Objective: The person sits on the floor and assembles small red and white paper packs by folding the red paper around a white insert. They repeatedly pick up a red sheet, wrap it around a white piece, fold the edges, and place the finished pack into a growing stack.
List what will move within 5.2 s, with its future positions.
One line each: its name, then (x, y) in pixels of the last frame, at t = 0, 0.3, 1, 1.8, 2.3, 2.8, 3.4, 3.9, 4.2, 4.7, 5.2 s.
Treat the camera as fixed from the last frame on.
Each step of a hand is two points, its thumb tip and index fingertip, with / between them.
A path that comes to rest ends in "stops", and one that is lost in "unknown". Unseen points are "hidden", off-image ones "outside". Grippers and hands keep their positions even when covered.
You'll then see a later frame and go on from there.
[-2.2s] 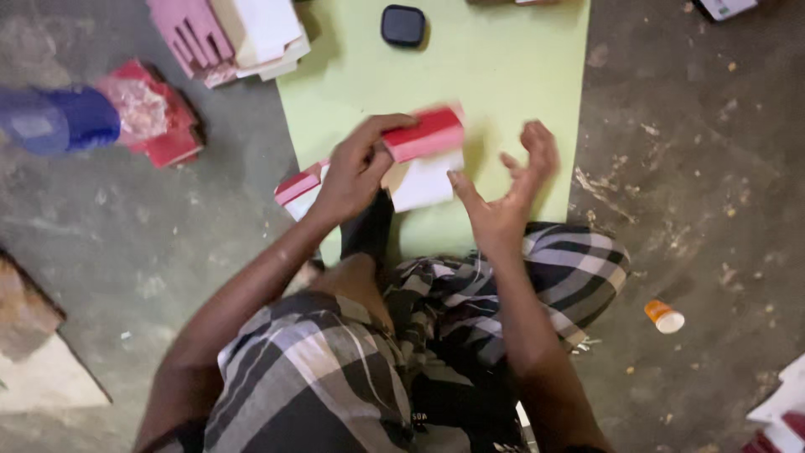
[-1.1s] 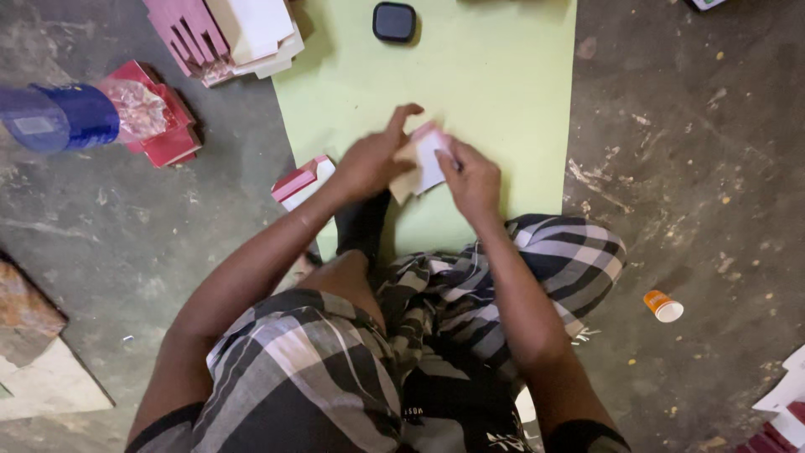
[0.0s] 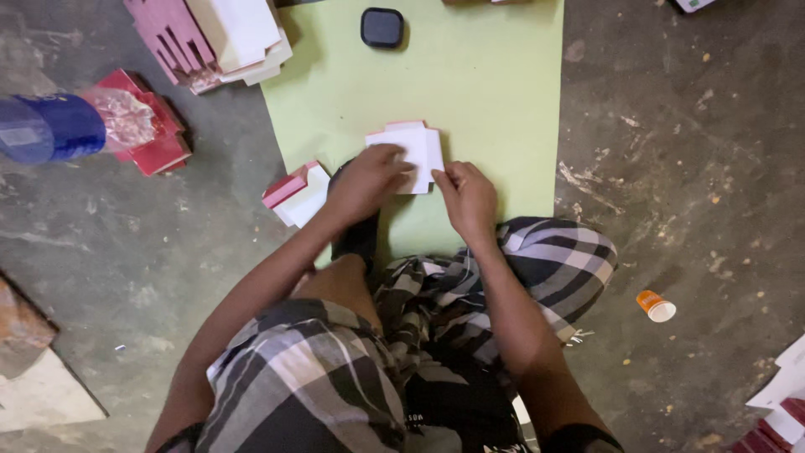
bundle of red and white paper pack blanks: (406, 157) (373, 160) (373, 155) (373, 155) (375, 157) (376, 163) (379, 161) stops
left hand: (395, 178)/(405, 156) (376, 165)/(380, 164) (399, 152)/(396, 161) (395, 163)/(394, 168) (395, 171)/(400, 164) (388, 172)/(371, 186) (386, 171)/(388, 169) (385, 175)/(392, 165) (387, 174)/(394, 167) (389, 175)/(386, 179) (391, 174)/(386, 182)
right hand: (430, 176)/(437, 175) (395, 190)/(390, 180) (396, 199)/(398, 182) (389, 205)/(397, 181) (403, 190)/(397, 183) (436, 235)/(425, 222) (412, 176)/(423, 154) (417, 166)/(431, 146) (413, 169)/(425, 144) (412, 168)/(446, 140) (415, 169)/(445, 141)

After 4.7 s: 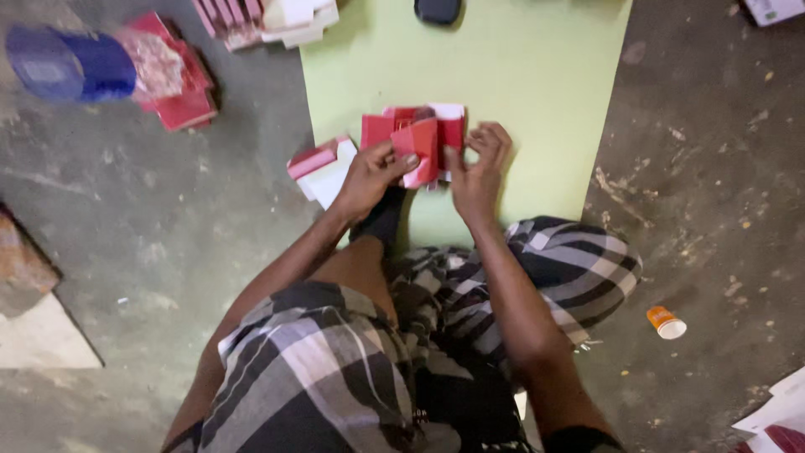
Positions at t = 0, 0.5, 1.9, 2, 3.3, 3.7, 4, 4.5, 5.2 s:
right hand: (441, 153)/(481, 128) (443, 154)/(478, 129) (446, 155)/(467, 140) (446, 152)/(462, 133) (444, 153)/(455, 140) (433, 162)/(450, 141) (444, 149)/(454, 139) stops

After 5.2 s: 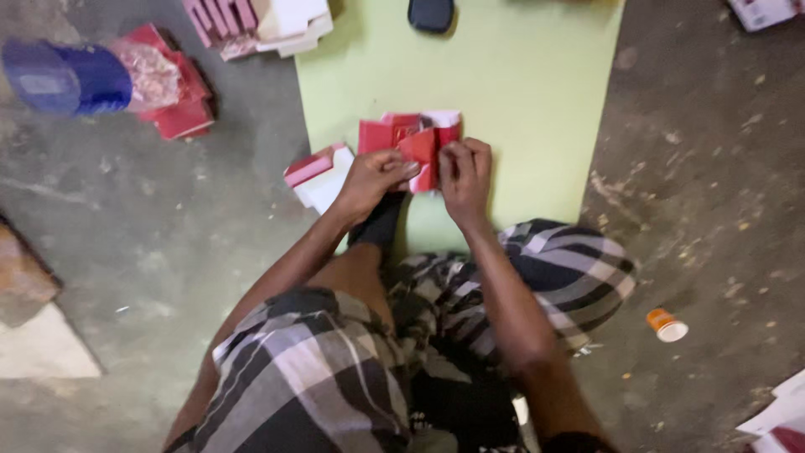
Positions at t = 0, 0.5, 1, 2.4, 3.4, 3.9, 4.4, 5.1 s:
bundle of red and white paper pack blanks: (410, 147) (413, 148) (415, 152) (418, 149) (417, 151) (417, 151) (416, 149) (430, 156)
left hand: (416, 163)/(419, 164) (418, 163)/(421, 164) (412, 159)/(414, 157) (417, 163)/(422, 160) (417, 162)/(421, 163) (415, 163)/(421, 163) (416, 162)/(421, 165) (404, 132)/(422, 156)
right hand: (440, 160)/(456, 144) (446, 157)/(460, 141) (448, 266)/(437, 255) (437, 159)/(505, 118) (438, 158)/(503, 121) (434, 161)/(501, 117) (434, 166)/(494, 117) (457, 179)/(456, 173)

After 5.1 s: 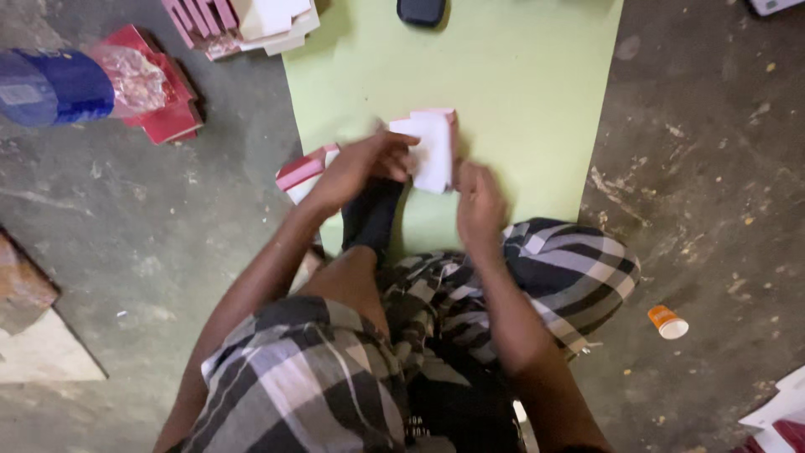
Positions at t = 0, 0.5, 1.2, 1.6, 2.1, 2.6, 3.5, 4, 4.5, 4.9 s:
left hand: (394, 126)/(414, 150) (409, 161)/(417, 161) (404, 161)/(398, 163) (405, 167)/(410, 160) (402, 168)/(410, 155) (408, 167)/(409, 163) (405, 167)/(415, 160) (406, 168)/(408, 168) (402, 168)/(413, 157) (399, 171)/(409, 159)
right hand: (452, 173)/(451, 167) (412, 192)/(410, 181) (451, 168)/(454, 164) (444, 153)/(463, 121) (419, 167)/(472, 118) (431, 152)/(485, 110) (423, 157)/(485, 114) (429, 156)/(490, 116) (416, 169)/(476, 117) (413, 170)/(474, 128)

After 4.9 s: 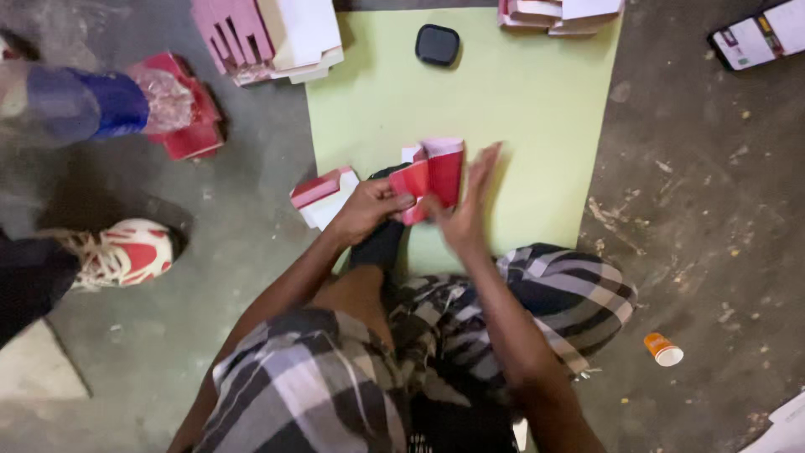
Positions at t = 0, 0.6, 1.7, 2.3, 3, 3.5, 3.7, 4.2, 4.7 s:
left hand: (409, 200)/(418, 189) (409, 196)/(409, 200) (406, 203)/(406, 205) stops
right hand: (423, 199)/(484, 162) (441, 184)/(480, 161) (428, 201)/(473, 156) (428, 200)/(493, 159) (429, 191)/(487, 153) (429, 194)/(493, 156) (427, 195)/(491, 157) (420, 204)/(486, 157) (423, 196)/(491, 156)

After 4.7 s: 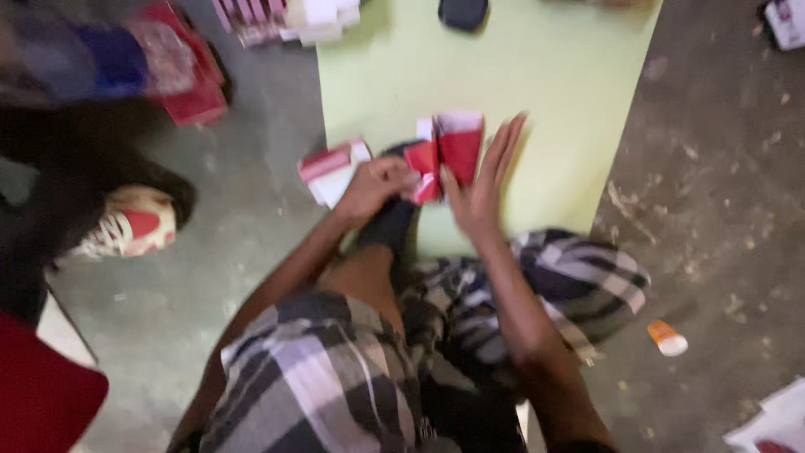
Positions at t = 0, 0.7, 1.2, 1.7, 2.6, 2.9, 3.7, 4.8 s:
left hand: (415, 175)/(418, 178) (416, 175)/(419, 178) (419, 170)/(422, 174) (418, 171)/(421, 174) (423, 158)/(432, 139) (423, 154)/(423, 140) (420, 162)/(424, 146) (445, 196)/(464, 114)
right hand: (439, 167)/(516, 126) (439, 174)/(512, 128) (446, 165)/(513, 125) (443, 172)/(503, 124) (461, 169)/(469, 151) (433, 179)/(458, 153) (450, 170)/(466, 150) (486, 171)/(490, 179)

